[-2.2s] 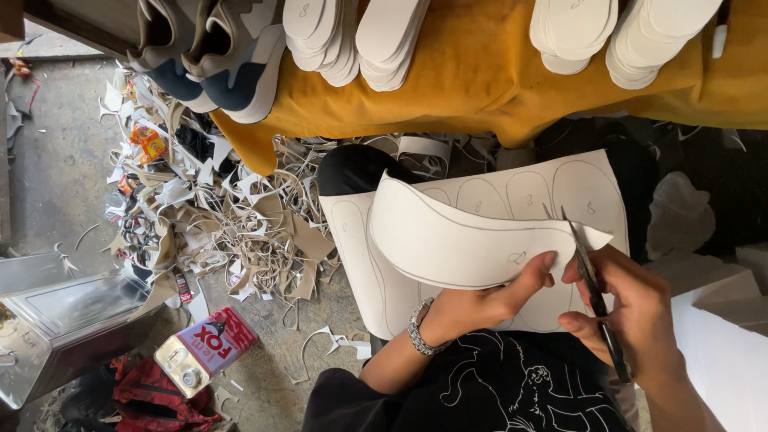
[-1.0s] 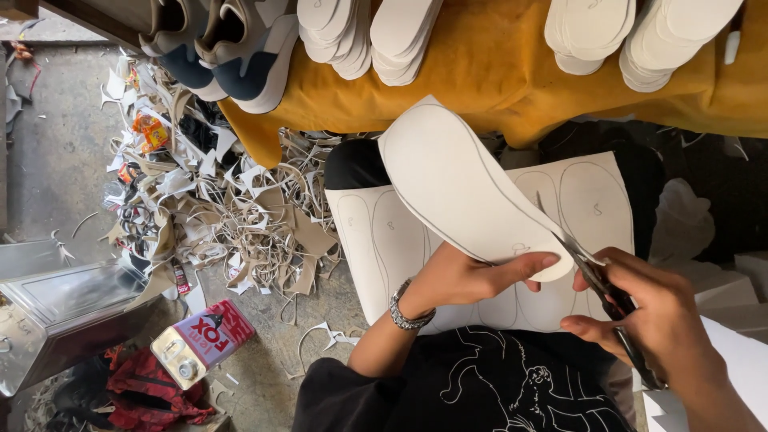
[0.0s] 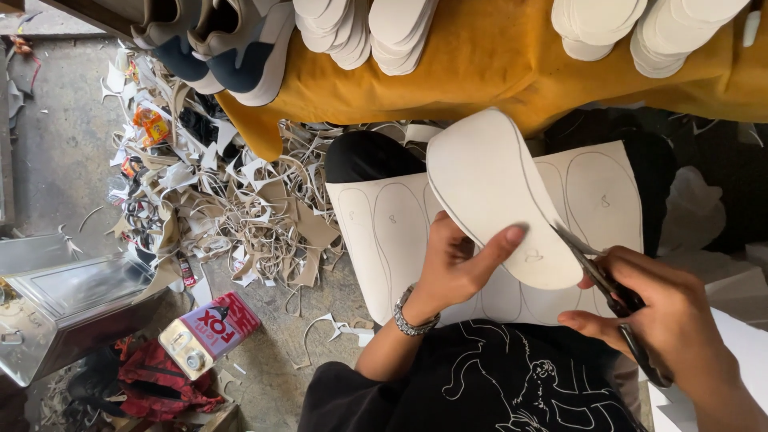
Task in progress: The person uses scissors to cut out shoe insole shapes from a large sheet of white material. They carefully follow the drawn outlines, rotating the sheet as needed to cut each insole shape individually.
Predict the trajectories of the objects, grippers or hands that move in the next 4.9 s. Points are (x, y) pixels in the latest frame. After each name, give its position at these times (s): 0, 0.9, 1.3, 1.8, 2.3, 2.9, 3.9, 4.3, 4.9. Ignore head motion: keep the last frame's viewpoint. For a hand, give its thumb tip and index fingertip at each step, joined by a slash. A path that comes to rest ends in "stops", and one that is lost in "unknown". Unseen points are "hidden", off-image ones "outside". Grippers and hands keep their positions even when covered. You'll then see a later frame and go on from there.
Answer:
black-handled scissors: (606, 288) (592, 291) (593, 292) (592, 291) (592, 292) (586, 308) (589, 283) (598, 283) (600, 281)
white insole cutout piece: (502, 204) (492, 190) (496, 194) (501, 202) (508, 198) (518, 224) (556, 268) stops
left hand: (521, 234)/(513, 251) (531, 241)/(528, 251) (539, 249)/(542, 251) (547, 255)/(547, 261) (549, 258)/(550, 257) (513, 236)/(524, 214) (572, 256)/(522, 290) (574, 268)/(568, 253) (578, 275)/(572, 260)
right hand: (560, 314)/(603, 296) (554, 325)/(581, 286) (553, 325)/(577, 287) (549, 316)/(570, 281) (549, 311)/(567, 284) (554, 333)/(555, 294) (581, 286)/(569, 294) (589, 275)/(580, 285) (584, 276)/(591, 299)

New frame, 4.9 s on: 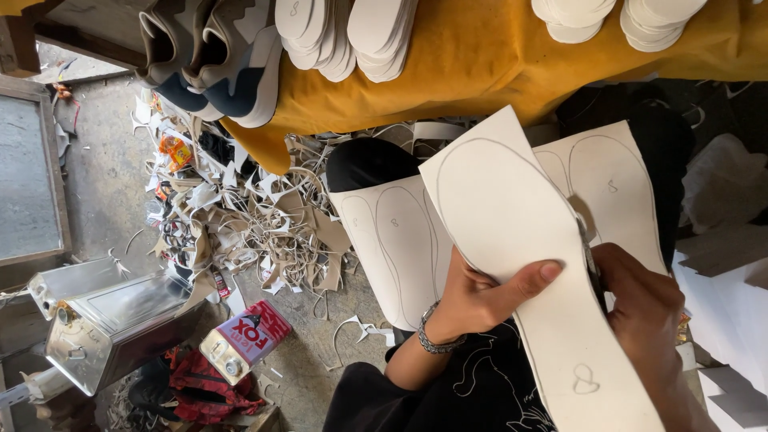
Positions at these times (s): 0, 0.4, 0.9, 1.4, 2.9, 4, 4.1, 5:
black-handled scissors: (593, 270) (589, 281) (596, 291) (596, 286) (592, 286) (580, 282) (579, 280) (595, 286)
white insole cutout piece: (536, 264) (530, 263) (527, 274) (518, 271) (509, 254) (505, 260) (504, 260) (500, 270)
left hand: (557, 268)/(553, 252) (542, 235)/(531, 236) (544, 251)/(531, 252) (537, 257)/(531, 247) (527, 255)/(525, 259) (519, 259)/(496, 288) (518, 260)/(500, 288) (516, 277)/(473, 283)
right hand: (575, 266)/(585, 289) (593, 281)/(590, 301) (607, 305)/(591, 292) (556, 314)/(582, 287) (546, 326)/(587, 288) (540, 331)/(580, 286) (541, 327)/(590, 293) (554, 332)/(619, 299)

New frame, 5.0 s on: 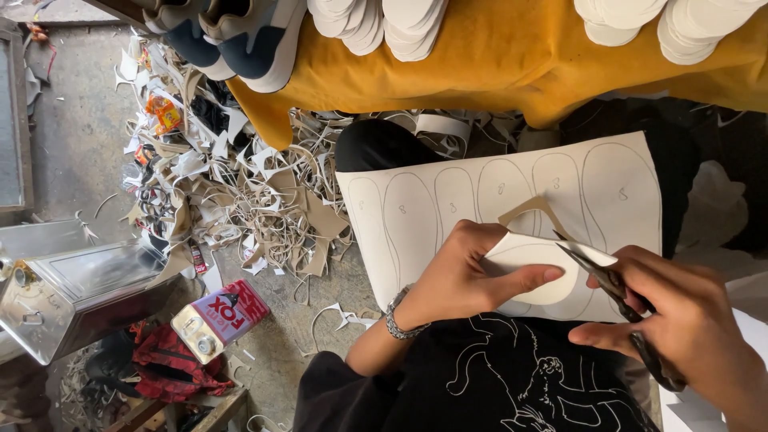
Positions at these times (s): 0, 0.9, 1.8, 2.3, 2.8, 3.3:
black-handled scissors: (616, 292) (632, 297) (653, 275) (631, 290) (641, 287) (638, 282)
white insole cutout piece: (536, 266) (537, 285) (515, 247) (497, 245) (487, 238) (478, 224)
left hand: (554, 275)/(504, 277) (556, 290)/(524, 297) (459, 249)/(472, 241) (590, 263)/(597, 267) (554, 273)/(576, 261) (542, 264)/(568, 258)
right hand: (571, 334)/(637, 307) (575, 341)/(639, 293) (589, 294)/(631, 264) (577, 316)/(608, 267) (585, 317)/(633, 289) (583, 315)/(642, 292)

